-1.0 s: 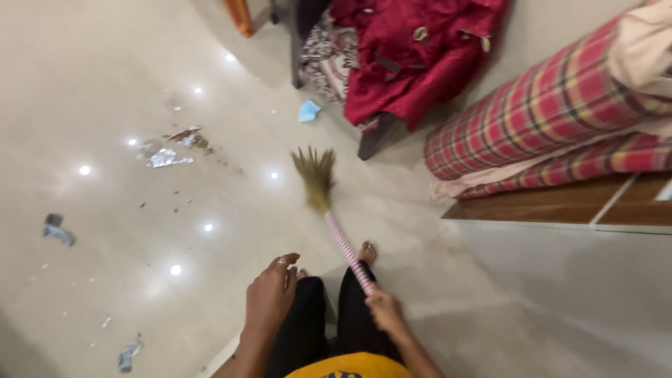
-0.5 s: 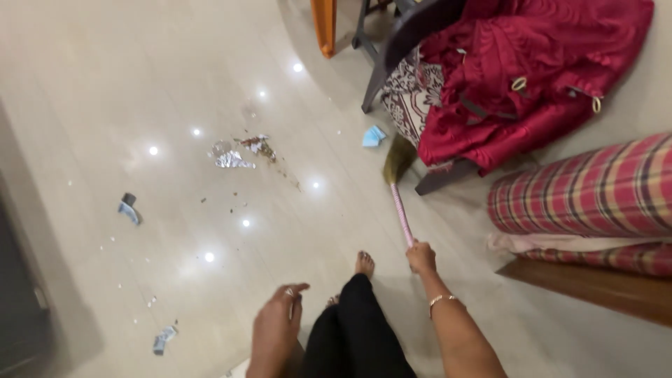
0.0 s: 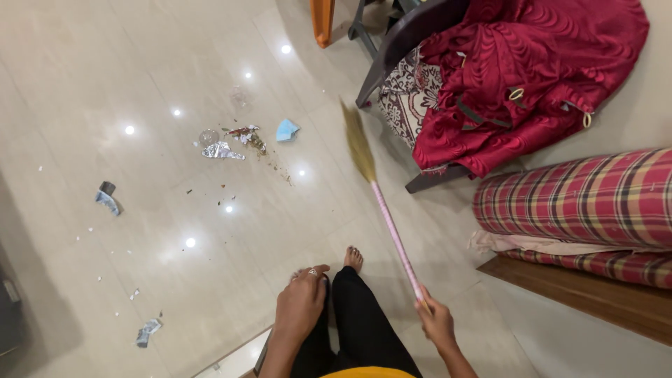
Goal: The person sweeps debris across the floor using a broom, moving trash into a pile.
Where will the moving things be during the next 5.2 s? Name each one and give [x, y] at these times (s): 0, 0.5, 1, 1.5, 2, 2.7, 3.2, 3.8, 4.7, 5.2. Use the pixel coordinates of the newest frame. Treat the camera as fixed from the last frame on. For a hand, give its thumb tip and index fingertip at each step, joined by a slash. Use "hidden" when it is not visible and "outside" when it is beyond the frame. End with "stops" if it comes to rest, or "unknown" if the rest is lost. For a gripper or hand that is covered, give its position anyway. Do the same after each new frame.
grass broom with pink striped handle: [382, 205] [333, 238] [401, 171] [418, 161] [410, 149] [416, 177] [348, 203] [328, 223] [347, 84] [320, 58]
small magenta scrap: hidden hidden hidden hidden hidden [342, 148] [302, 147] [280, 138] stops
left hand: [321, 279]/[326, 270] [254, 271]/[264, 263] [259, 253]/[270, 249] [297, 231]/[305, 224] [307, 228]/[313, 221] [301, 237]/[306, 231] [241, 240]/[250, 231] [209, 221]/[223, 210] [243, 128]/[252, 119] [258, 100]/[265, 91]
right hand: [415, 303]/[418, 286] [365, 331]/[368, 317] [398, 225]/[396, 224] [464, 224]/[459, 209] [438, 230]/[440, 213] [439, 266]/[443, 249] [387, 277]/[387, 265] [363, 286]/[363, 277] [368, 158]/[370, 150] [304, 126]/[307, 120]

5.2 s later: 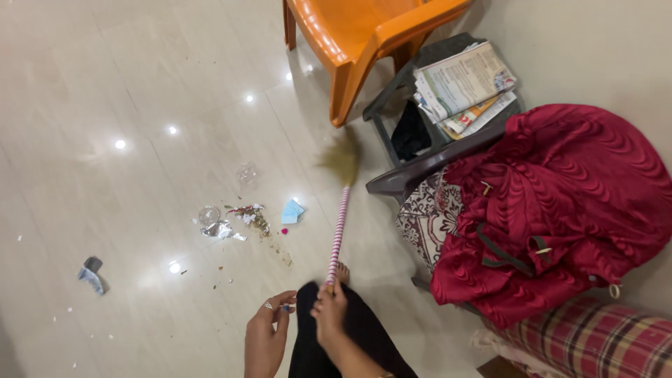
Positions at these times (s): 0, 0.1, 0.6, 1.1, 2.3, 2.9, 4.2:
grass broom with pink striped handle: [343, 205] [349, 194] [362, 167] [366, 205] [412, 153] [415, 139] [473, 170]
left hand: [284, 311]/[291, 294] [275, 308]/[282, 293] [250, 326]/[257, 315] [260, 309]/[267, 296] [239, 330]/[245, 314] [254, 307]/[261, 292] [294, 285]/[299, 273]
right hand: [323, 285]/[326, 273] [315, 273]/[321, 264] [330, 220]/[332, 216] [350, 335]/[359, 312] [407, 194]/[407, 192] [426, 176]/[429, 176] [613, 306]/[592, 273]

